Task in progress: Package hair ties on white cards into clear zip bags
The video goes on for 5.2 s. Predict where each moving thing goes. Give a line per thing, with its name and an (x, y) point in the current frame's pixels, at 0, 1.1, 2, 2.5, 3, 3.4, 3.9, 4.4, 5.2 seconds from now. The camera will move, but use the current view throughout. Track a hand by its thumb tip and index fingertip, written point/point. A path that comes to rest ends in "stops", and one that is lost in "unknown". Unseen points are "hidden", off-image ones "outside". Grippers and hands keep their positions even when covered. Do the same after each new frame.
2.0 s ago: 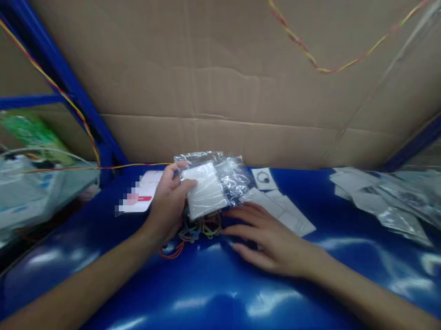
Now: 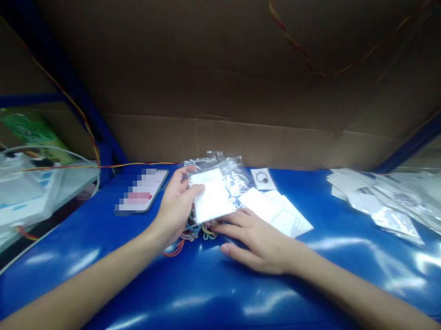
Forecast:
clear zip bag with white card: (210, 194) (208, 191) (242, 245) (240, 247) (240, 244) (241, 244) (247, 247) (243, 246) (247, 246)
dark hair tie with gold bar: hidden hidden hidden (249, 206) (246, 201) (247, 205) (248, 216) (248, 222) (250, 237)
left hand: (208, 185)/(198, 170) (204, 182)/(193, 167) (248, 221)/(241, 208) (246, 221)/(237, 206) (245, 218)/(236, 203) (247, 217)/(235, 200) (250, 215)/(239, 196) (248, 216)/(242, 195) (250, 213)/(243, 196)
right hand: (223, 252)/(208, 231) (240, 234)/(225, 213) (256, 203)/(254, 194) (261, 208)/(252, 206) (256, 216)/(246, 213) (258, 215)/(249, 195) (255, 226)/(246, 185) (255, 220)/(253, 184) (258, 220)/(248, 183)

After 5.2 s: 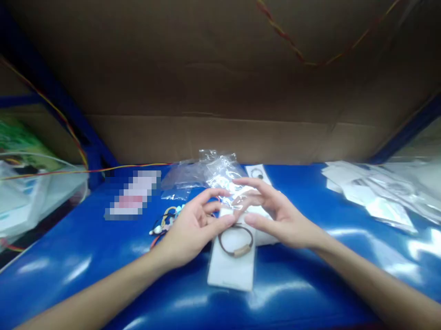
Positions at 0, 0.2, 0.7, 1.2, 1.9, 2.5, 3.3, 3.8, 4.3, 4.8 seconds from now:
clear zip bag with white card: (233, 251) (232, 248) (227, 231) (230, 219) (228, 222) (223, 226) (221, 212) (256, 165) (256, 175) (256, 175)
dark hair tie with gold bar: (236, 241) (235, 241) (229, 227) (231, 219) (230, 219) (225, 221) (220, 206) (256, 162) (255, 172) (255, 172)
left hand: (237, 216)/(231, 197) (235, 214)/(229, 196) (227, 207)/(212, 185) (227, 205)/(227, 192) (223, 200)/(224, 201) (224, 197)/(214, 206) (210, 189)/(201, 195) (221, 204)/(220, 186) (224, 222)/(232, 215) (222, 216)/(227, 207)
right hand: (244, 223)/(234, 183) (242, 224)/(236, 181) (243, 204)/(238, 192) (241, 203)/(235, 196) (241, 201)/(239, 209) (237, 204)/(237, 209) (236, 214)/(231, 213) (267, 169)/(263, 170) (270, 174)/(272, 173) (243, 208)/(235, 197)

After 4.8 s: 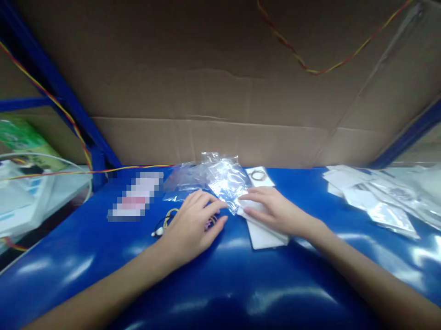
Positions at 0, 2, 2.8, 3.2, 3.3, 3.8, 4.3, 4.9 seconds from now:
clear zip bag: hidden (216, 214) (227, 242) (226, 250) (226, 255) (220, 249) (221, 253) (221, 254)
white card: (256, 202) (249, 208) (248, 186) (248, 181) (246, 183) (241, 189) (233, 203) (228, 224)
left hand: (225, 218)/(230, 209) (211, 192)/(209, 183) (230, 210)/(231, 204) (234, 221)/(231, 205) (235, 222)/(232, 205) (232, 221)/(230, 197) (236, 223)/(237, 202) (236, 222)/(237, 201)
right hand: (246, 211)/(238, 199) (253, 202)/(248, 202) (262, 187)/(263, 173) (263, 185)/(265, 173) (261, 187)/(263, 177) (258, 194)/(258, 186) (252, 205)/(247, 195) (249, 209)/(239, 200)

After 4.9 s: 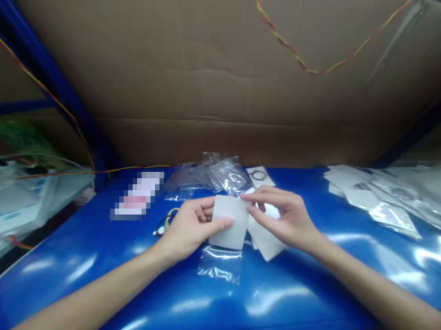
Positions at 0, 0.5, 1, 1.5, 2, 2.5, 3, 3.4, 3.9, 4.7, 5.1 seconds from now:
clear zip bag: (223, 251) (221, 248) (214, 247) (224, 239) (236, 248) (246, 268) (217, 193) (213, 194) (216, 195) (236, 237) (235, 236)
white card: (229, 222) (222, 235) (215, 243) (224, 239) (236, 249) (246, 268) (217, 196) (213, 196) (216, 197) (236, 239) (235, 238)
left hand: (237, 219)/(237, 200) (236, 218)/(233, 197) (236, 211)/(233, 190) (232, 225)/(236, 187) (227, 228)/(217, 167) (244, 240)/(248, 202) (204, 182)/(200, 168) (201, 183)/(197, 174) (204, 183)/(197, 173) (231, 209)/(231, 199) (230, 208)/(228, 198)
right hand: (249, 207)/(240, 199) (244, 218)/(235, 206) (241, 231)/(232, 217) (239, 221)/(231, 207) (246, 212)/(241, 211) (245, 230)/(247, 231) (231, 239)/(217, 225) (220, 257)/(203, 238) (246, 200)/(242, 188) (254, 185)/(255, 195) (258, 194)/(252, 190)

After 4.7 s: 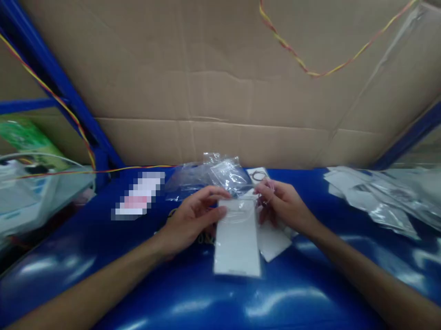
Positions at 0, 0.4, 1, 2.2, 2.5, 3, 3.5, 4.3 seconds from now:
clear zip bag: (237, 237) (235, 236) (237, 242) (238, 265) (237, 266) (230, 268) (226, 266) (225, 268)
white card: (237, 238) (235, 237) (237, 244) (237, 267) (236, 268) (228, 272) (224, 269) (223, 271)
pink hair tie: (265, 189) (262, 190) (257, 193) (250, 210) (249, 212) (249, 218) (250, 219) (250, 223)
left hand: (231, 209)/(231, 199) (231, 208)/(229, 198) (235, 214)/(234, 202) (239, 229)/(234, 221) stops
right hand: (255, 186)/(256, 196) (258, 194)/(253, 190) (251, 195)/(251, 179) (241, 211)/(242, 207) (241, 216)/(242, 207) (241, 221)/(243, 215) (238, 216)/(244, 226) (239, 224)/(246, 228)

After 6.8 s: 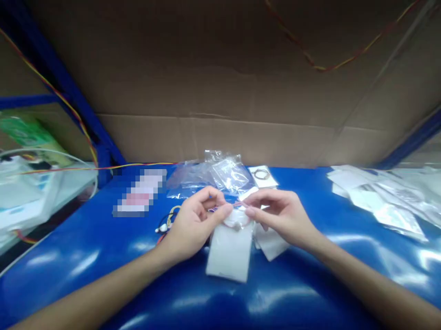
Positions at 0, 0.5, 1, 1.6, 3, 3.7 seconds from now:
clear zip bag: (230, 242) (231, 248) (231, 247) (230, 229) (238, 230) (226, 205)
white card: (230, 247) (231, 253) (231, 251) (230, 231) (238, 231) (226, 205)
pink hair tie: (236, 217) (232, 238) (231, 242) (230, 229) (237, 226) (224, 202)
left hand: (235, 206)/(223, 208) (236, 208)/(226, 210) (235, 207)/(224, 207) (227, 203)/(217, 193) (232, 201)/(230, 205) (218, 186)/(220, 183)
right hand: (245, 212)/(244, 206) (242, 240)/(239, 232) (242, 236)/(236, 228) (243, 212)/(237, 194) (245, 202)/(247, 205) (242, 215)/(238, 210)

